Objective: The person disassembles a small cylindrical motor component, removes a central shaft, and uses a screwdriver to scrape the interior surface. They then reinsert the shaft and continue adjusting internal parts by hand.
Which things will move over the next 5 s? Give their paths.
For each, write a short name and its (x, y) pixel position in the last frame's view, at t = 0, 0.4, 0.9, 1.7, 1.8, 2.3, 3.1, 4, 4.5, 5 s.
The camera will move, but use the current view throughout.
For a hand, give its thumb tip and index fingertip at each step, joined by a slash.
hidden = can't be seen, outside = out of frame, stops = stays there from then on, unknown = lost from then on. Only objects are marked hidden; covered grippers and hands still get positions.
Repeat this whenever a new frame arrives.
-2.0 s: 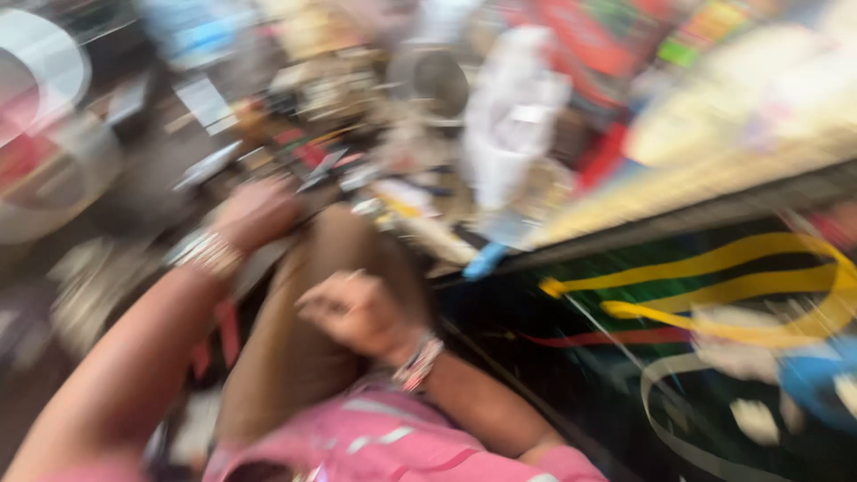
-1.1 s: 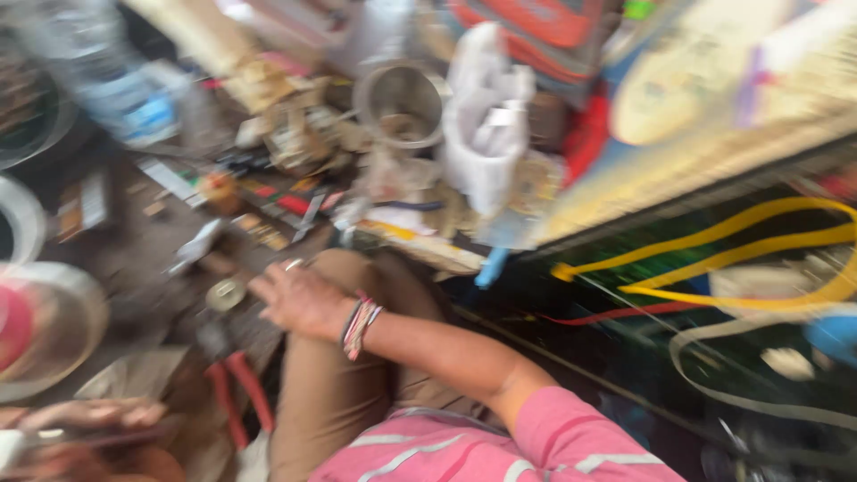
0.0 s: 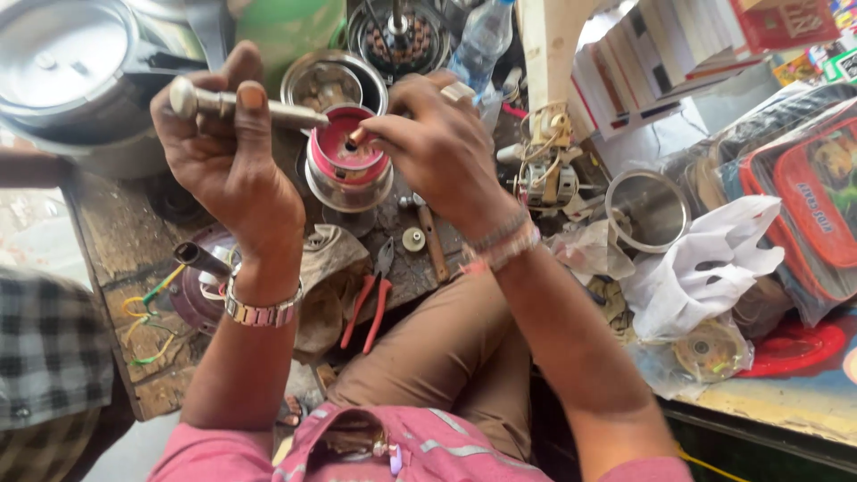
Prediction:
steel punch rod: (245, 107) (229, 103) (241, 86) (393, 63) (381, 62) (363, 56) (372, 65) (362, 71) (363, 64) (357, 74)
ball-peen hammer with wooden handle: (427, 228) (427, 228) (427, 228) (427, 228) (427, 228) (432, 216) (508, 132) outside (510, 119) (480, 173)
left hand: (254, 90)/(219, 83) (230, 82)/(187, 79) (254, 67)/(207, 60) (414, 93)/(407, 56) (403, 90)/(393, 52) (390, 81)/(377, 50) (398, 99)/(387, 80) (382, 105)/(375, 77) (385, 101)/(372, 78) (382, 85)/(376, 88)
right hand: (385, 152)/(380, 134) (347, 128)/(348, 110) (358, 136)/(351, 118) (432, 256)/(437, 239) (431, 256)/(439, 236) (434, 261)/(450, 222) (513, 188)/(522, 151) (532, 25)/(548, 28) (483, 91)/(490, 16) (481, 229)/(484, 199)

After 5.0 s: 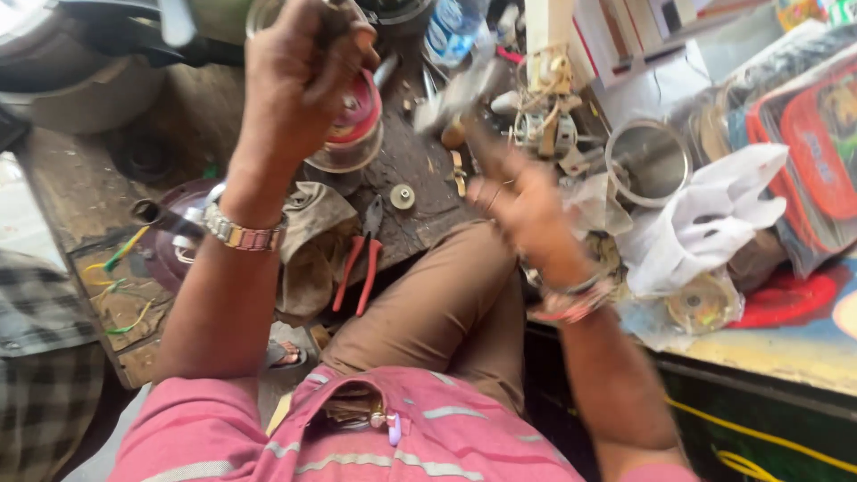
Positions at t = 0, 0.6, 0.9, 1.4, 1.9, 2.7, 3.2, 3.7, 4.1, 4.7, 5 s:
steel mixer jar with pink base: (348, 127) (348, 127) (380, 118) (447, 118) (442, 141) stops
steel punch rod: (335, 16) (355, 31) outside (491, 6) (492, 12) (489, 3) (479, 4) (474, 8) (472, 7) (467, 18) (459, 20)
ball-peen hammer with wooden handle: (475, 131) (375, 267) (375, 267) (375, 267) (356, 268) (522, 205) hidden hidden hidden hidden hidden
dark metal pipe stand with flanged ends: hidden hidden (373, 167) (401, 167) (406, 185) stops
left hand: (364, 29)/(357, 33) (376, 49)/(372, 40) (395, 34)/(389, 19) (491, 49)/(485, 36) (496, 60)/(496, 32) (496, 52)/(489, 23) (485, 57)/(476, 29) (484, 58)/(470, 35) (480, 63)/(470, 40) (479, 66)/(471, 38) (476, 69)/(472, 40)
right hand: (478, 193)/(480, 160) (375, 195)/(393, 156) (326, 160)/(371, 78) (390, 152)/(401, 117) (373, 272)/(391, 248) (569, 266)/(557, 223) (850, 48)/outside (733, 94)/(768, 43) (740, 25)/outside (685, 120)/(707, 64) (690, 6)/outside

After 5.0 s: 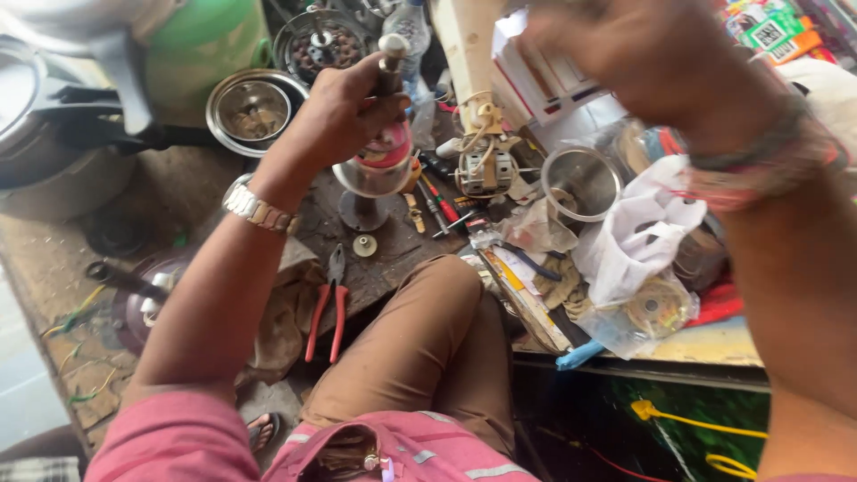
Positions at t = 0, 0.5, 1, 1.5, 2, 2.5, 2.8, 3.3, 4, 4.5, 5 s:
steel mixer jar with pink base: (375, 157) (375, 157) (375, 157) (375, 157) (375, 157) (375, 157) (371, 129) (276, 114) (329, 79) (301, 252) (377, 245)
steel punch rod: (388, 64) (390, 69) (393, 68) (394, 65) (389, 60) (330, 85) (369, 139) (342, 122) (294, 89) (216, 254) (331, 239)
ball-peen hammer with wooden handle: hidden hidden hidden hidden (537, 46) (452, 244) (444, 260) (442, 250) (434, 252) (310, 223) (298, 222)
left hand: (408, 100)/(402, 78) (411, 103)/(403, 80) (407, 102)/(395, 85) (407, 108)/(401, 77) (406, 104)/(397, 84) (372, 100)/(337, 65) (391, 153)/(328, 51) (230, 106)/(273, 115) (357, 90)/(243, 5) (261, 233)/(242, 226) (359, 230)/(349, 224)
right hand: (540, 29)/outside (539, 42)/outside (534, 43)/outside (528, 75)/(526, 22) (528, 84)/(530, 17) (444, 278)/(457, 245) (438, 291)/(449, 256) (439, 283)/(446, 249) (434, 285)/(436, 255) (315, 259)/(306, 245) (394, 270)/(401, 230)

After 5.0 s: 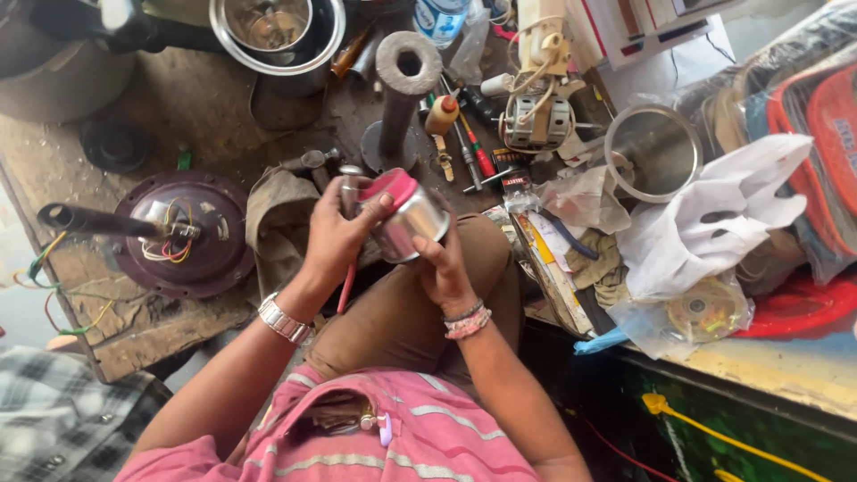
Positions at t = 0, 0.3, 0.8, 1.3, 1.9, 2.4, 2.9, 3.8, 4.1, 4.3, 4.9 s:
steel mixer jar with pink base: (404, 217) (431, 230) (394, 215) (387, 170) (392, 179) (396, 183) (396, 177) (393, 184) (397, 190) (395, 179) (391, 171)
steel punch rod: (351, 191) (321, 156) (343, 139) (343, 139) (343, 139) (343, 139) hidden hidden hidden hidden hidden
T-handle reamer tool: (469, 161) (469, 161) (469, 161) (464, 139) (526, 278) (453, 257) (464, 251) (464, 253) (448, 253) (457, 257) (463, 243)
left hand: (384, 193)/(373, 182) (350, 202)/(365, 195) (357, 171)/(384, 169) (341, 139)/(378, 142) (349, 125)/(398, 137) (362, 127)/(391, 138) (364, 129)/(384, 132) (357, 146)/(372, 144) (354, 141)/(381, 143) (360, 138)/(376, 145) (348, 126)/(382, 126)
right hand: (421, 242)/(430, 191) (441, 266)/(466, 210) (420, 238)/(442, 178) (466, 166)/(471, 147) (524, 290)/(547, 268) (459, 281)/(469, 255) (467, 276)/(477, 247) (466, 272)/(467, 252) (467, 280)/(460, 262) (464, 271)/(462, 253) (449, 278)/(452, 247)

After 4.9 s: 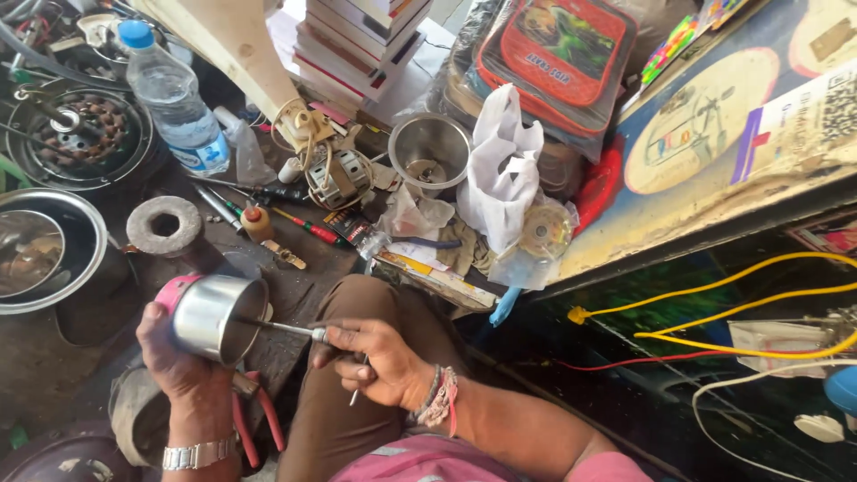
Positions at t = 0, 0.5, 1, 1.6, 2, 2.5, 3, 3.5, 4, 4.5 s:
steel mixer jar with pink base: (214, 317) (215, 317) (201, 321) (212, 317) (206, 325) (200, 325) (200, 327) (202, 330) (193, 328) (214, 325)
T-handle reamer tool: (311, 332) (302, 332) (282, 322) (304, 333) (289, 341) (287, 343) (286, 343) (292, 345) (287, 346) (303, 343)
left hand: (150, 308)/(187, 284) (152, 302)/(173, 299) (129, 310)/(154, 297) (146, 302)/(181, 284) (135, 302)/(168, 288) (130, 302)/(162, 289) (129, 306)/(164, 293) (136, 317)/(157, 305) (116, 308)/(154, 297) (140, 309)/(184, 291)
right hand: (322, 367)/(304, 342) (322, 327)/(302, 323) (343, 357)/(337, 353) (311, 351)/(298, 320) (314, 379)/(299, 333) (315, 379)/(296, 332) (324, 376)/(293, 329) (318, 367)/(300, 328) (327, 370)/(316, 334) (340, 369)/(331, 335)

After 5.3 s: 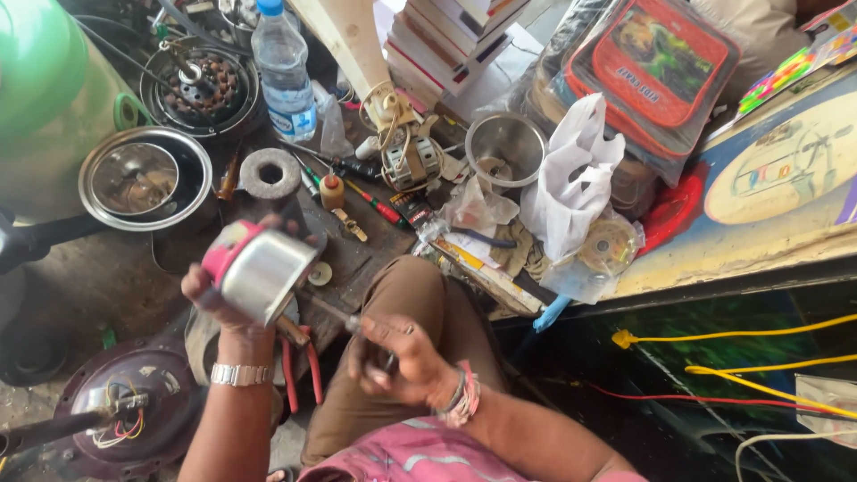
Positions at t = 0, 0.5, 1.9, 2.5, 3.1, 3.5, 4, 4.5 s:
steel mixer jar with pink base: (260, 270) (295, 283) (272, 290) (296, 292) (269, 275) (266, 302) (268, 300) (282, 322)
T-handle reamer tool: (347, 320) (369, 350) (360, 344) (364, 347) (348, 318) (349, 348) (349, 342) (354, 370)
left hand: (196, 273)/(265, 228) (223, 285)/(271, 248) (222, 294)/(257, 256) (227, 296)/(272, 257) (200, 278)/(249, 248) (199, 298)/(254, 247) (209, 303)/(251, 255) (221, 314)/(254, 276)
right hand: (360, 352)/(348, 334) (381, 344)/(360, 338) (395, 317)/(368, 339) (370, 331)/(349, 336) (358, 340)/(338, 326) (343, 351)/(325, 332) (339, 353)/(322, 328) (350, 348)/(327, 334)

